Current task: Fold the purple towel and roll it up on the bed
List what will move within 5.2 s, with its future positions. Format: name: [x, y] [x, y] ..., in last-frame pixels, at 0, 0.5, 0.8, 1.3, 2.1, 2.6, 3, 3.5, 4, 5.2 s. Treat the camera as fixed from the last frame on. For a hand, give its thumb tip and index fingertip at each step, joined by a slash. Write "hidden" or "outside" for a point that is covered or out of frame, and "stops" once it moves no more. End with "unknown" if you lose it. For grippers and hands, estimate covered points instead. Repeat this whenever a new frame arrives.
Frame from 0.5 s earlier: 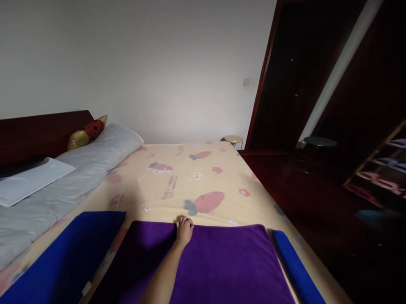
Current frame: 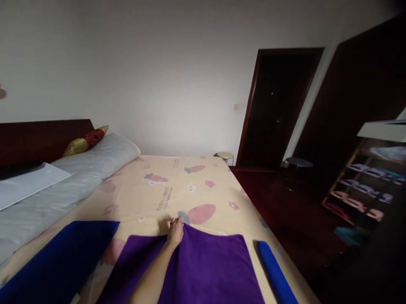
purple towel: [191, 279] [192, 275] [178, 300] outside [183, 267] [185, 286] [185, 287] [184, 288] [184, 294] [184, 294]

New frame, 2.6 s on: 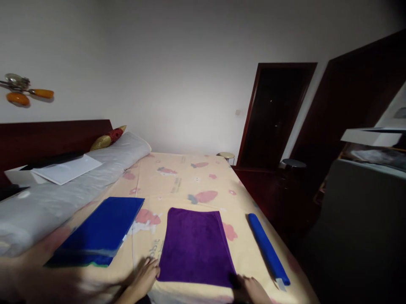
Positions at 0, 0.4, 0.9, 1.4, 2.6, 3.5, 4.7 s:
left hand: [154, 279]/[158, 282] [153, 278]/[157, 281] [151, 279]/[155, 280] [166, 250]/[168, 251] [178, 263]/[177, 249] [187, 260]/[189, 245] [179, 221]/[178, 213]
right hand: [246, 292]/[236, 286] [247, 290]/[237, 287] [245, 287]/[239, 289] [227, 262]/[222, 258] [206, 266]/[207, 251] [195, 261]/[196, 246] [209, 223]/[214, 216]

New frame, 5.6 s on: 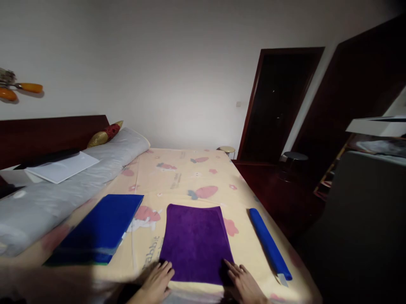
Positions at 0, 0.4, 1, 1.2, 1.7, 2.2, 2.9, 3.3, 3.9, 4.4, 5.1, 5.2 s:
left hand: [164, 289]/[176, 269] [153, 280]/[167, 267] [151, 271]/[159, 270] [152, 268]/[157, 267] [156, 262]/[158, 261] unknown
right hand: [232, 287]/[223, 269] [239, 280]/[231, 274] [242, 272]/[236, 273] [242, 272]/[236, 270] [239, 269]/[234, 265] [243, 279]/[235, 271] [244, 280]/[237, 274] [240, 268]/[237, 266] [242, 268]/[236, 268] [243, 285]/[230, 265] [207, 282]/[197, 256] [189, 287]/[184, 258]

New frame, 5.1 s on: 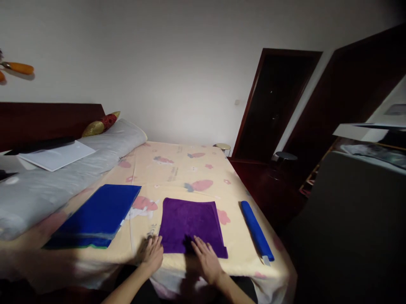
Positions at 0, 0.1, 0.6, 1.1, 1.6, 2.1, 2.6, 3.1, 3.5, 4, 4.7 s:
left hand: [160, 253]/[163, 247] [160, 254]/[164, 248] [159, 257]/[165, 245] [163, 261]/[169, 247] [167, 276]/[179, 251] [163, 264]/[174, 250] [159, 251]/[166, 249] [157, 254]/[163, 252] [154, 249]/[161, 246] [173, 245]/[180, 238] [171, 251]/[173, 235]
right hand: [200, 263]/[192, 242] [183, 268]/[180, 244] [197, 267]/[193, 251] [210, 263]/[208, 248] [184, 269]/[182, 251] [219, 267]/[213, 254] [223, 261]/[213, 252] [220, 255]/[215, 256] [219, 250]/[217, 247] [195, 252]/[188, 241] [213, 258]/[210, 242]

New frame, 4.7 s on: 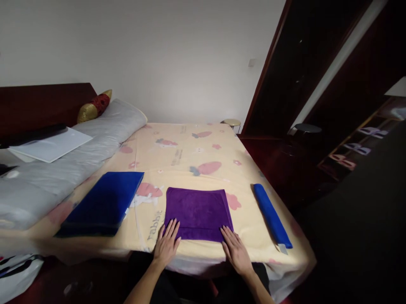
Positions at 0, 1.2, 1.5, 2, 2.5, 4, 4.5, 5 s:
left hand: [178, 238]/[179, 223] [187, 248]/[195, 234] [176, 244]/[186, 232] [175, 235]/[186, 226] [179, 223]/[180, 218] [190, 221]/[189, 209] [190, 220]/[189, 209] [179, 223]/[178, 211]
right hand: [222, 244]/[219, 229] [215, 247]/[204, 234] [220, 244]/[209, 234] [218, 238]/[208, 231] [215, 225]/[211, 224] [199, 221]/[197, 211] [199, 221]/[197, 211] [216, 223]/[215, 212]

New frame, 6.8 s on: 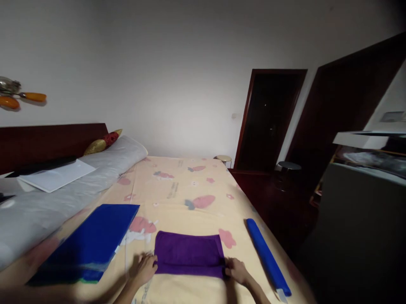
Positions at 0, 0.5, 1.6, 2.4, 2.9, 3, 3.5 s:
left hand: [153, 265]/[158, 263] [183, 278]/[190, 257] [176, 276]/[180, 257] [150, 277]/[161, 257] [159, 270]/[166, 253] [170, 275]/[179, 255] [177, 276]/[179, 254]
right hand: [230, 271]/[226, 268] [193, 281]/[189, 257] [201, 278]/[199, 259] [228, 282]/[220, 262] [222, 276]/[214, 256] [209, 278]/[202, 256] [203, 279]/[201, 257]

